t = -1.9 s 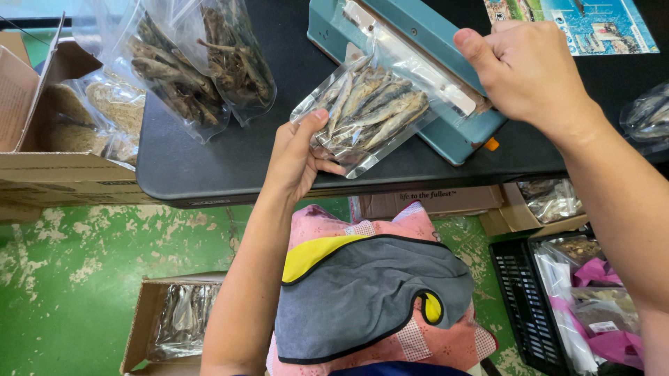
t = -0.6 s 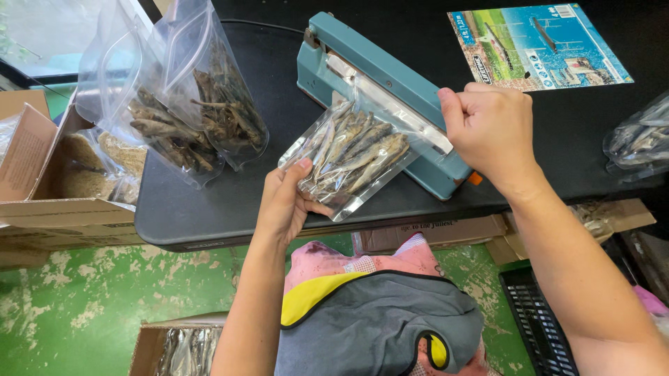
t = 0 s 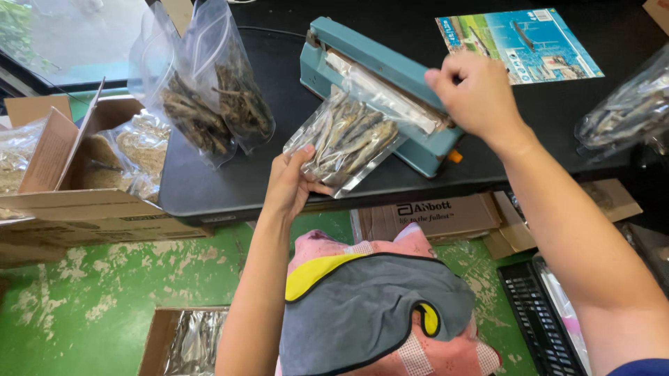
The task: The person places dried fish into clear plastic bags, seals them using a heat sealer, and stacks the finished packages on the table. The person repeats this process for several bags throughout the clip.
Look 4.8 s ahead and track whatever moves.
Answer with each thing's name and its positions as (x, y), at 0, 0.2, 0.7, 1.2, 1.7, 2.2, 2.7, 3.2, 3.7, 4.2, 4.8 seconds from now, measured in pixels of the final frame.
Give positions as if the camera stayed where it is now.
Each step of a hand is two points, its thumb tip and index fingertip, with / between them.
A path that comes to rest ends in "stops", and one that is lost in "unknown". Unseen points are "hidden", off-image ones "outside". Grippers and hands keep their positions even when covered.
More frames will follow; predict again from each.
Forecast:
clear bag of dried fish: (347, 138) (375, 159) (629, 119) (589, 124) stops
clear bag of dried fish: (236, 89) (236, 89) (236, 89) (236, 89) (236, 81) (307, 228) (307, 310) (308, 297) (310, 298) (310, 297) (306, 294)
left hand: (308, 150)/(323, 148) (320, 185)/(334, 171) (484, 197)/(450, 156) (392, 167)/(372, 131) (251, 169)/(217, 144) (295, 257)/(293, 215) (301, 323)/(287, 282) (310, 359)/(318, 300) (317, 354)/(321, 293) (319, 352)/(322, 292) (322, 350)/(322, 290)
right hand: (431, 76)/(443, 84) (468, 105)/(474, 90) (663, 91)/(650, 98) (434, 122)/(446, 89) (235, 138)/(270, 69) (332, 278)/(310, 230) (343, 294)/(339, 292) (349, 295)/(346, 293) (349, 301)/(349, 297) (339, 287)/(342, 285) (319, 275)/(323, 273)

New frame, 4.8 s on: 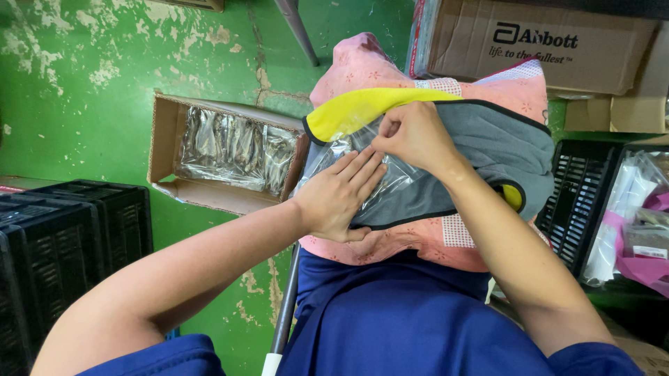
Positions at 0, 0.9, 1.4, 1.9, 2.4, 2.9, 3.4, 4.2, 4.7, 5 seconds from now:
clear bag of dried fish: (361, 167) (359, 178) (485, 168) outside outside outside outside outside outside outside
left hand: (368, 232)/(381, 163) (374, 230)/(378, 166) (306, 186)/(345, 139) outside outside outside outside outside outside outside
right hand: (379, 141)/(384, 138) (368, 132)/(377, 118) (587, 109)/(582, 102) unknown

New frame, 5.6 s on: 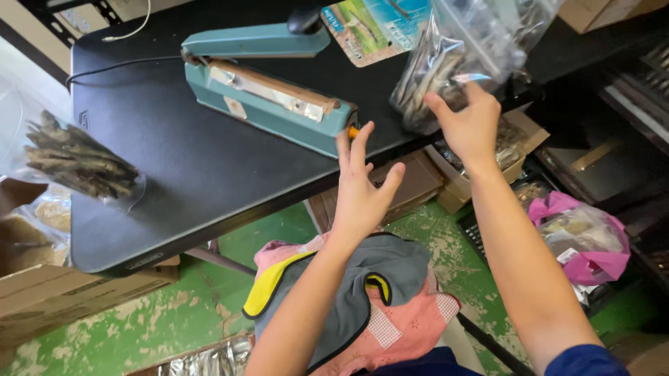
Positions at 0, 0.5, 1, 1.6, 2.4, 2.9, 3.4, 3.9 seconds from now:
clear bag of dried fish: (73, 157) (73, 157) (72, 153) (237, 283) (269, 319) (277, 302) (272, 308) (280, 306)
left hand: (399, 168)/(367, 125) (291, 173)/(251, 144) (110, 167)/(44, 167) (239, 296)/(235, 271) (300, 356)/(284, 308) (306, 358)/(295, 309) (301, 345)/(284, 297) (300, 345)/(284, 296)
right hand: (428, 98)/(449, 90) (363, 132)/(395, 90) (167, 222)/(153, 177) (255, 286)/(243, 260) (263, 307)/(258, 293) (246, 353)/(249, 333) (278, 281)/(274, 262) (315, 286)/(317, 284)

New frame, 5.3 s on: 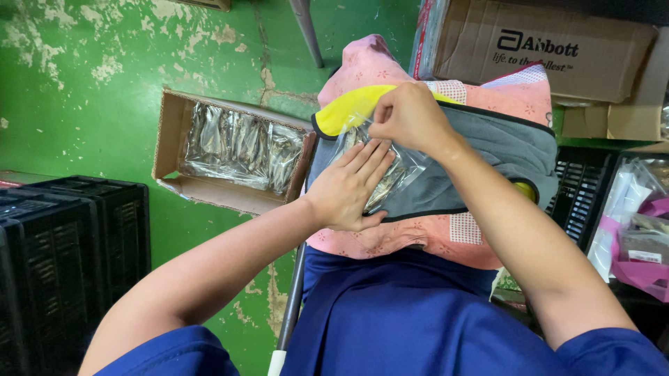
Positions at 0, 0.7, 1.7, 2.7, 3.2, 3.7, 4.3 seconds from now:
clear bag of dried fish: (371, 165) (371, 165) outside outside outside outside outside
left hand: (382, 213)/(388, 151) (377, 215)/(378, 159) outside outside outside outside outside

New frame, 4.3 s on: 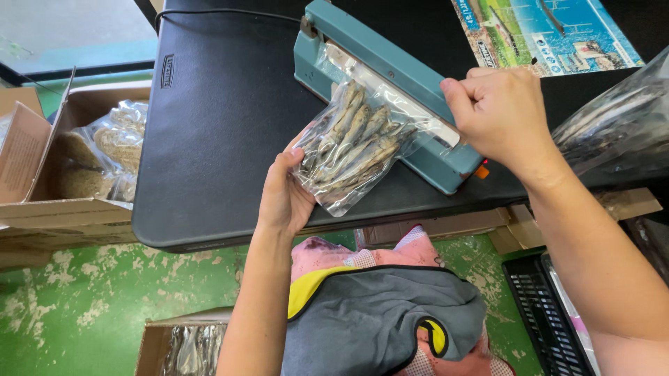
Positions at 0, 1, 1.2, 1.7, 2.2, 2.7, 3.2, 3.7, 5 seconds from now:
clear bag of dried fish: (353, 141) (407, 170) (526, 163) (565, 107) (565, 107) (565, 107) (565, 107) (565, 107) (585, 163)
teal heat sealer: (389, 99) (401, 138) stops
left hand: (296, 150)/(319, 127) (348, 243)/(355, 173) (456, 227)/(440, 170) (512, 233)/(503, 182) (396, 234)/(397, 223) (246, 298)/(251, 321) (186, 352)/outside (369, 259)/(367, 261) (536, 91)/(542, 133)
right hand: (444, 85)/(461, 107) (489, 202)/(512, 136) (507, 238)/(512, 195) (550, 169)/(621, 154) (405, 232)/(398, 230) (267, 306)/(255, 294) (185, 350)/(187, 358) (376, 258)/(369, 250) (559, 266)/(549, 233)

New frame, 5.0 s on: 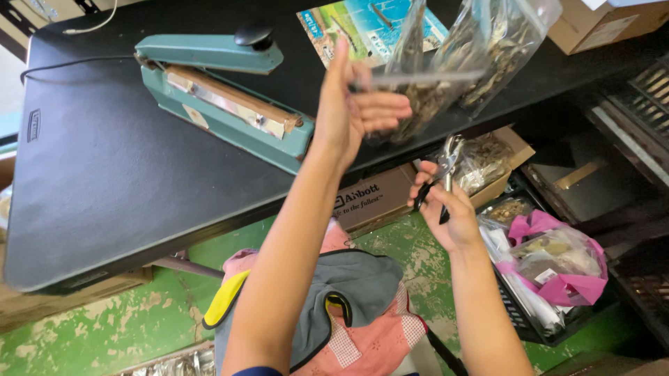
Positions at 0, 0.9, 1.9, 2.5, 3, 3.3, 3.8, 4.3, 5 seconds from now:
clear bag of dried fish: (410, 42) (410, 42) (410, 42) (410, 42) (410, 42) (410, 42) (386, 64) (388, 118) (397, 127)
clear bag of dried fish: (418, 99) (366, 127) (367, 133) (365, 134) (371, 121) (348, 108) (314, 92) stops
teal heat sealer: (228, 110) (228, 110) (228, 110) (228, 110) (228, 110) (224, 117) (173, 109) stops
metal hole punch with black handles: (441, 178) (386, 211) (385, 206) (385, 206) (408, 197) (404, 153) (382, 66) (448, 164) (400, 213)
left hand: (334, 50)/(364, 83) (368, 195)/(357, 166) (370, 197)/(358, 168) (370, 194)/(357, 166) (371, 149)/(333, 115) (342, 152)/(322, 125) (271, 171)/(262, 152) (358, 156)/(356, 145) (388, 180)/(358, 140)
right hand: (435, 191)/(425, 167) (380, 233)/(376, 228) (372, 226)/(378, 225) (370, 227)/(382, 228) (396, 218)/(402, 175) (395, 172)/(388, 134) (370, 88)/(385, 44) (426, 178)/(434, 154) (385, 228)/(391, 226)

